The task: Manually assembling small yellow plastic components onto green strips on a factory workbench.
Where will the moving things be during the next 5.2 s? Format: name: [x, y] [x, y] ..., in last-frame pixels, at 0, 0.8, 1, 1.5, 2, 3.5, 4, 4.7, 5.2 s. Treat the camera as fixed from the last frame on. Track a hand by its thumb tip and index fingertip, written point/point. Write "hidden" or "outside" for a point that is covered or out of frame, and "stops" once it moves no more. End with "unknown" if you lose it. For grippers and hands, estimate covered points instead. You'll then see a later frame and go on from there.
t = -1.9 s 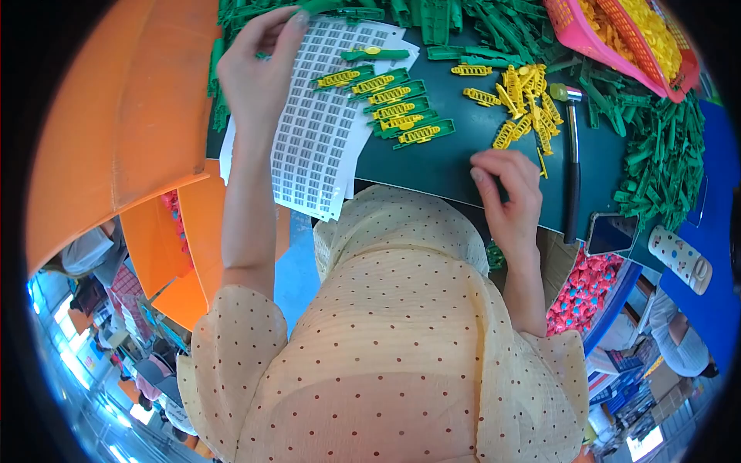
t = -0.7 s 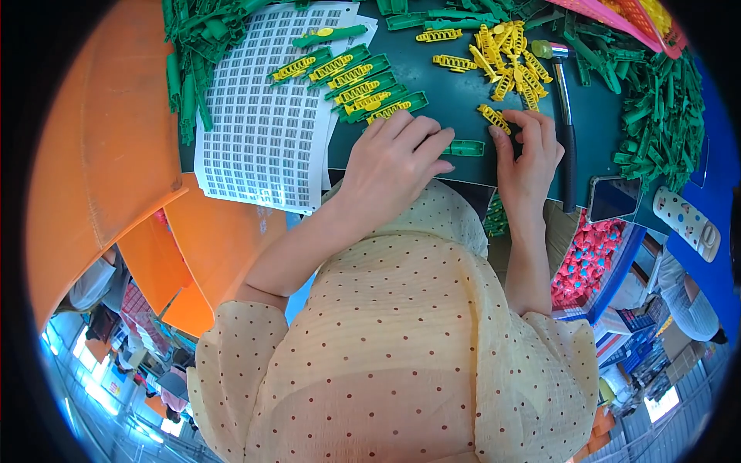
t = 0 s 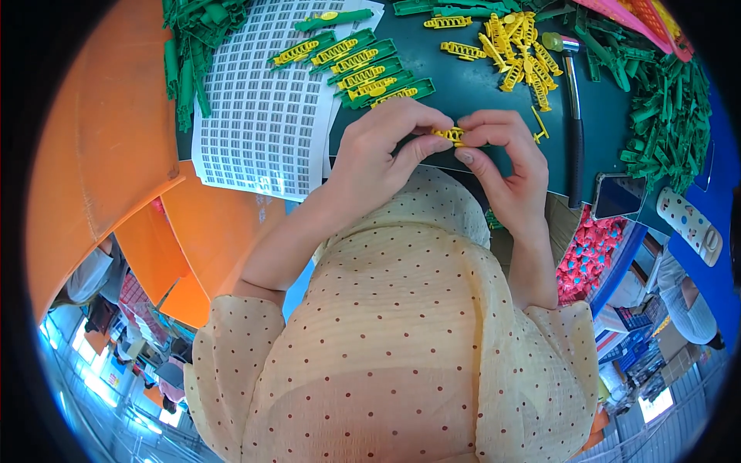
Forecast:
green plastic strip: [453, 137] [443, 137] [451, 138] [451, 136] [432, 125] [414, 109] stops
yellow ribbed plastic piece: [449, 135] [445, 136] [457, 139] [455, 137] [436, 127] [404, 112] stops
green plastic strip: hidden hidden hidden hidden hidden [140, 45] [455, 146] [470, 139] [464, 130]
yellow ribbed plastic piece: [463, 50] [463, 50] [463, 50] [463, 50] [463, 50] [460, 51] [497, 74] [468, 134] [499, 158]
left hand: [440, 144]/[443, 121] [424, 147]/[438, 129] [417, 151]/[438, 135] [426, 149]/[437, 139] [418, 143]/[421, 135] [121, 75]/[118, 63] [418, 147]/[429, 136] [439, 143]/[451, 122] [433, 155]/[435, 140]
right hand: [458, 151]/[468, 138] [457, 150]/[456, 136] [457, 150]/[457, 133] [458, 148]/[456, 131] [453, 147]/[450, 130] [469, 82]/[470, 66] [482, 76]/[485, 46] [454, 145]/[458, 113] [492, 151]/[494, 135]

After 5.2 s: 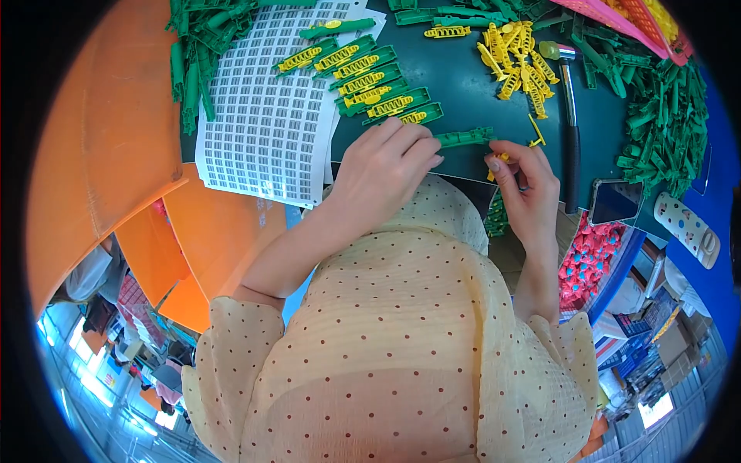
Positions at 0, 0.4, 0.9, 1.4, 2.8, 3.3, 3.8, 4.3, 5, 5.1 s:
green plastic strip: [463, 138] [476, 149] [471, 157] [472, 157] [455, 148] [448, 143] [444, 125] [442, 129] [442, 112] [442, 112]
yellow ribbed plastic piece: [497, 166] [515, 139] [500, 137] [480, 135] [459, 150] [451, 143] [436, 127] [439, 130] [433, 116] [433, 116]
green plastic strip: [287, 0] [287, 0] [287, 0] [287, 0] [287, 0] [287, 0] [287, 0] outside [461, 153] [466, 172]
left hand: [432, 162]/[434, 148] [460, 175]/[470, 164] [459, 155]/[471, 143] [460, 141]/[472, 120] [430, 158]/[442, 150] [423, 146]/[433, 135] [252, 40]/[239, 30] [291, 10]/outside [423, 159]/[435, 142] [434, 181]/[444, 172]
right hand: [491, 159]/[492, 144] [512, 146]/[517, 134] [507, 151]/[511, 139] [481, 157]/[495, 145] [468, 160]/[464, 141] [453, 157]/[450, 139] [474, 136]/[476, 127] [460, 138]/[462, 130] [485, 79]/[492, 61] [486, 82]/[493, 63]

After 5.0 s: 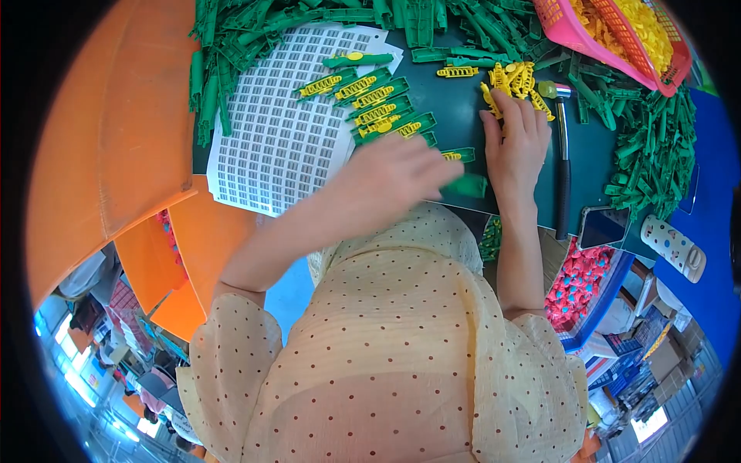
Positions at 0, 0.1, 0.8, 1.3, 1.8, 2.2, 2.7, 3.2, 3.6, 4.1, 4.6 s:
green plastic strip: [463, 184] [466, 201] [473, 193] [479, 186] [460, 182] [459, 183] [461, 187] [459, 186] [437, 166] [442, 158] [442, 159]
yellow ribbed plastic piece: [490, 98] [487, 102] [484, 170] [482, 171] [483, 185] [467, 186] [469, 187] [466, 185] [434, 167] stops
left hand: [428, 188]/[440, 173] [436, 208]/[446, 200] [457, 184]/[461, 163] [443, 174]/[448, 166] [432, 188]/[444, 168] [436, 189]/[450, 172] [432, 190]/[446, 181] [433, 194]/[443, 186] [399, 145]/[405, 129] [305, 42]/[296, 27] [381, 54]/[371, 46]
right hand: [486, 113]/[493, 97] [487, 116]/[494, 98] [469, 171]/[475, 155] [453, 184]/[459, 159] [482, 194]/[483, 175] [463, 193]/[461, 175] [461, 195]/[460, 177] [460, 196]/[461, 181] [447, 176]/[443, 160] [461, 174]/[462, 162] [462, 171]/[462, 162]

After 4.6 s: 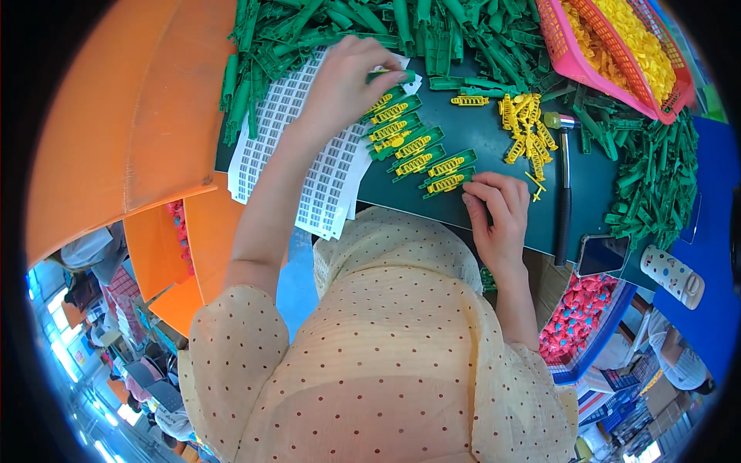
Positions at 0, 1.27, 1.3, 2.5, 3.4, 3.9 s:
green plastic strip: hidden [457, 73] [460, 70] [477, 216] stops
yellow ribbed plastic piece: [469, 101] [439, 106] [440, 106] [455, 102] [469, 102] [478, 138]
left hand: [402, 81]/[394, 72] [433, 70]/[426, 69] [434, 68]/[428, 67] [462, 230]/[461, 219] [450, 207]/[450, 199] [450, 180]/[446, 159]
right hand: [468, 196]/[469, 186] [445, 119]/[449, 105] [446, 119]/[449, 106] [457, 117]/[460, 104] [468, 120]/[473, 106] [475, 148]/[477, 129]

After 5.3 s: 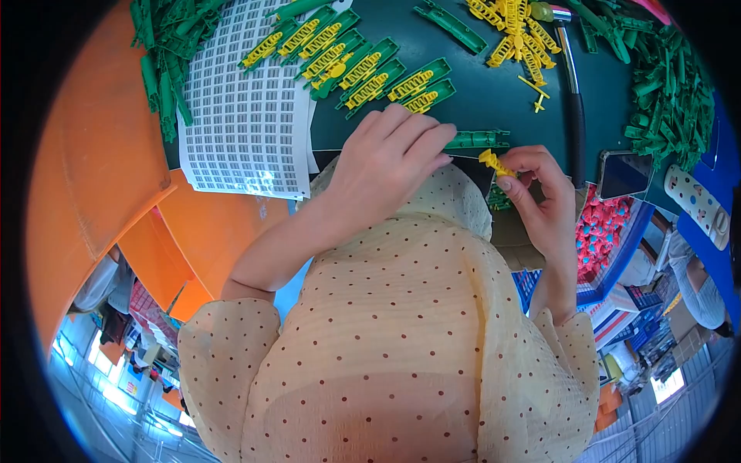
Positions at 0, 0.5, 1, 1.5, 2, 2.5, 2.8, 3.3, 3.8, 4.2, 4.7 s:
green plastic strip: [476, 139] [489, 140] [487, 125] [471, 126] [469, 126] [469, 130] [471, 126] [462, 118] [361, 68] stops
yellow ribbed plastic piece: [497, 164] [508, 123] [511, 135] [476, 125] [472, 124] [472, 130] [475, 126] [466, 118] [351, 72] stops
left hand: [439, 168]/[448, 144] [473, 185]/[480, 164] [466, 142]/[477, 119] [457, 135]/[470, 106] [452, 132]/[463, 109] [451, 135]/[456, 120] [446, 134]/[451, 130] [430, 128]/[439, 116] [343, 94]/[332, 76] [366, 31]/[360, 10] outside
right hand: [494, 182]/[500, 168] [509, 141]/[512, 127] [508, 148]/[517, 126] [480, 140]/[477, 117] [474, 138]/[474, 117] [475, 139]/[472, 119] [475, 138]/[479, 123] [475, 136]/[477, 106] [474, 59]/[473, 39] [502, 84]/[499, 70] [501, 81]/[512, 67]

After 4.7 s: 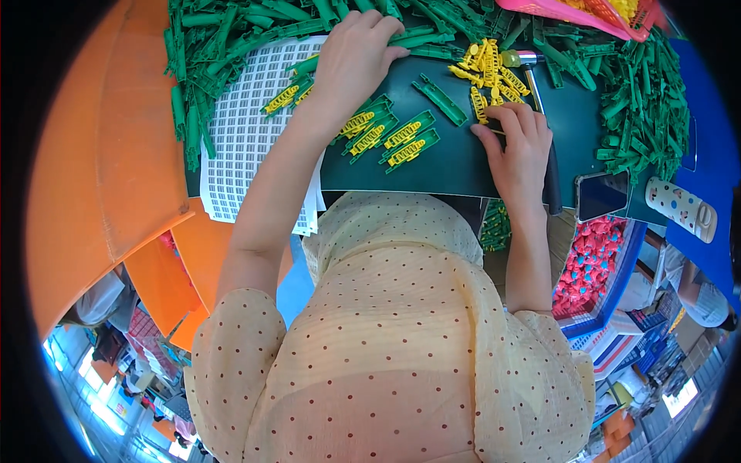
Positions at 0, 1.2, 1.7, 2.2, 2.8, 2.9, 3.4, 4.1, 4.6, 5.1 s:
green plastic strip: [440, 100] [440, 100] [440, 100] [471, 165] [472, 172] [471, 174] [462, 165] [463, 164] [458, 158] [429, 146]
yellow ribbed plastic piece: [479, 105] [504, 137] [482, 152] [504, 151] [496, 154] [496, 160] [464, 164] [468, 166] [447, 158] [423, 150]
left hand: [398, 48]/[397, 32] [478, 151]/[486, 132] [463, 152]/[476, 137] [457, 155]/[474, 139] [451, 177]/[461, 158] [450, 174]/[460, 151] [452, 173]/[463, 151] [441, 176]/[456, 165] [439, 179]/[444, 173] [385, 109]/[377, 95]
right hand: [481, 125]/[488, 112] [496, 147]/[501, 130] [482, 165]/[488, 138] [507, 162]/[512, 148] [503, 166]/[506, 155] [502, 171]/[505, 157] [475, 178]/[473, 161] [474, 178]/[475, 162] [467, 174]/[464, 160] [461, 106]/[461, 82]

